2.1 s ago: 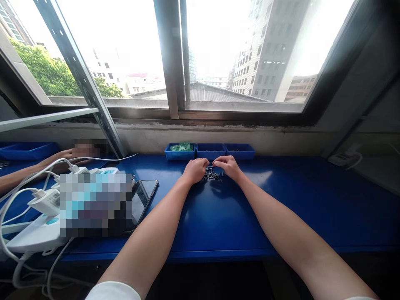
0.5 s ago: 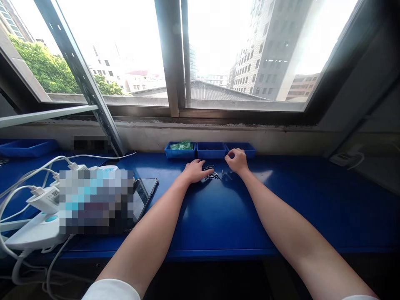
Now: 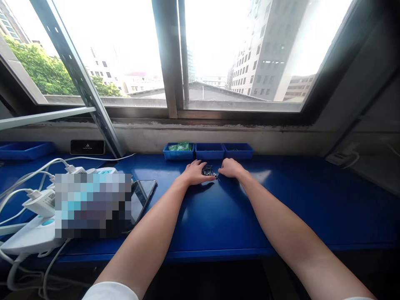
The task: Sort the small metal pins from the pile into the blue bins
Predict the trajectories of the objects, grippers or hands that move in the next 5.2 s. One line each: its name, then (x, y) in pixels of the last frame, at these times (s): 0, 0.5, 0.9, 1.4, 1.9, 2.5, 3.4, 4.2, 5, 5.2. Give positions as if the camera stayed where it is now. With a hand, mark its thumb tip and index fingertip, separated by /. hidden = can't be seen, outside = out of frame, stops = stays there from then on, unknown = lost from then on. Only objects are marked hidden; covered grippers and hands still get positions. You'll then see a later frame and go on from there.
small metal pin: hidden hidden hidden (209, 163) (208, 161) (227, 145) (221, 147) hidden hidden hidden
left hand: (214, 177)/(207, 162) (213, 170)/(211, 164) (211, 169)/(212, 164) (210, 165)/(211, 165) (207, 161)/(208, 162) (203, 160)/(200, 155) (203, 164)/(203, 164) (206, 166)/(206, 163) (207, 169)/(212, 169) (208, 168)/(212, 166)
right hand: (220, 171)/(224, 173) (213, 162)/(210, 160) (211, 164)/(207, 161) (208, 161)/(213, 164) (210, 163)/(208, 160) (228, 157)/(228, 146) (221, 162)/(220, 148) (216, 162)/(213, 162) (216, 167)/(215, 169) (217, 164)/(213, 164)

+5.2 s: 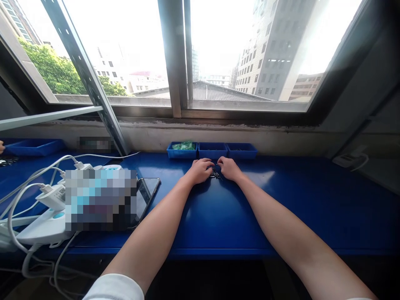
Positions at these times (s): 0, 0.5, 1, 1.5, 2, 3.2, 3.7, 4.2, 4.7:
small metal pin: hidden hidden (212, 160) (211, 161) (224, 149) (224, 146) hidden hidden hidden
left hand: (211, 168)/(215, 166) (210, 162)/(212, 157) (212, 162)/(212, 160) (209, 162)/(209, 163) (207, 162)/(205, 157) (210, 166)/(211, 164) (208, 167)/(210, 168) (209, 167)/(210, 169) (210, 165)/(211, 165)
right hand: (220, 164)/(216, 164) (219, 159)/(212, 157) (213, 159)/(213, 160) (213, 163)/(210, 161) (227, 159)/(225, 149) (223, 164)/(222, 147) (214, 168)/(212, 169) (214, 166)/(213, 168) (215, 163)/(210, 162)

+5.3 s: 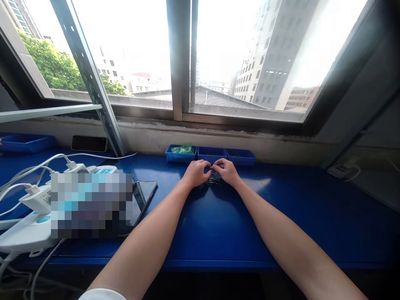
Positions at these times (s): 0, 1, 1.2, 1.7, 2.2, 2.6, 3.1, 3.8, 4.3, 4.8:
small metal pin: (211, 167) (209, 166) (209, 164) (225, 152) hidden hidden hidden hidden hidden hidden
left hand: (211, 170)/(212, 168) (209, 168)/(208, 170) (208, 166)/(208, 167) (206, 167)/(204, 163) (208, 171)/(208, 172) (208, 174)/(208, 176) (209, 173)/(208, 177) (208, 173)/(208, 176) (207, 171)/(208, 174) (208, 168)/(210, 168)
right hand: (212, 166)/(215, 165) (213, 173)/(209, 165) (213, 173)/(209, 164) (220, 166)/(225, 152) (220, 167)/(225, 154) (219, 166)/(223, 154) (221, 166)/(224, 153) (216, 168)/(214, 170) (215, 173)/(214, 176) (213, 170)/(213, 173)

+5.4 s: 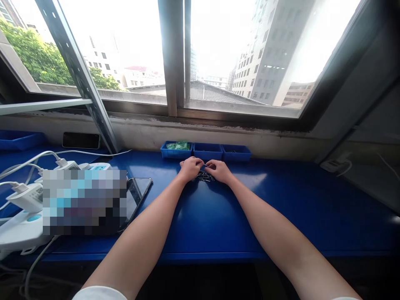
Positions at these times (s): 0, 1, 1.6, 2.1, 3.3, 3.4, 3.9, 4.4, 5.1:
small metal pin: (204, 165) (211, 157) (218, 148) hidden hidden hidden hidden hidden hidden
left hand: (202, 162)/(205, 164) (204, 162)/(203, 160) (202, 165)/(202, 163) (209, 181)/(204, 163) (218, 180)/(212, 168) (216, 175)/(209, 164) (208, 164)/(209, 166) (207, 163)/(208, 165) (205, 162)/(207, 163)
right hand: (205, 169)/(205, 167) (214, 159)/(212, 156) (214, 165)/(217, 149) (213, 169)/(215, 171) (213, 160)/(212, 166) (213, 160)/(213, 167) (211, 159)/(213, 168) (211, 159)/(212, 166) (213, 162)/(210, 162)

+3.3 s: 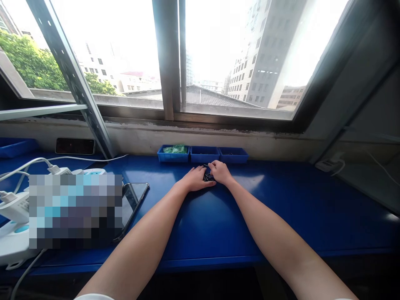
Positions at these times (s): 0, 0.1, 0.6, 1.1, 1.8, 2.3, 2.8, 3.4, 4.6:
small metal pin: hidden hidden hidden (206, 165) (205, 164) (225, 150) (234, 151) hidden hidden
left hand: (216, 182)/(210, 170) (213, 178)/(207, 167) (205, 167)/(207, 168) (204, 166)/(205, 167) (203, 164)/(204, 165) (195, 165)/(196, 164) (196, 166)/(197, 167) (208, 177)/(201, 165) (205, 171)/(206, 170)
right hand: (210, 163)/(210, 168) (211, 162)/(211, 169) (209, 161)/(210, 171) (208, 161)/(209, 168) (210, 164)/(207, 165) (226, 159)/(226, 151) (231, 161)/(234, 151) (229, 162)/(233, 151) (206, 168)/(205, 171)

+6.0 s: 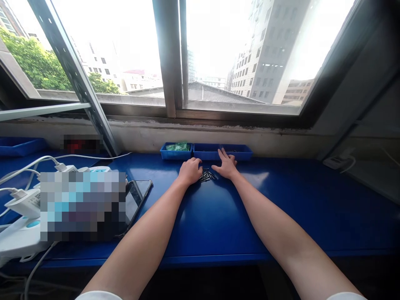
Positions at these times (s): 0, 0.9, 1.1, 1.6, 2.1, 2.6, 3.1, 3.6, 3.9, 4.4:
small metal pin: hidden hidden hidden hidden (208, 164) (209, 158) (226, 149) hidden hidden hidden
left hand: (202, 166)/(202, 163) (201, 167)/(202, 168) (203, 168)/(202, 168) (197, 167)/(199, 166) (206, 165)/(208, 165) (201, 161)/(202, 151) (197, 167)/(197, 167) (199, 169)/(198, 169) (192, 167)/(195, 167) (198, 172)/(197, 173)
right hand: (213, 166)/(218, 149) (210, 169)/(206, 169) (210, 169)/(208, 164) (213, 166)/(211, 168) (209, 164)/(207, 166) (216, 158)/(212, 157) (224, 159)/(226, 149) (217, 164)/(218, 149) (217, 163)/(218, 150) (211, 167)/(209, 166)

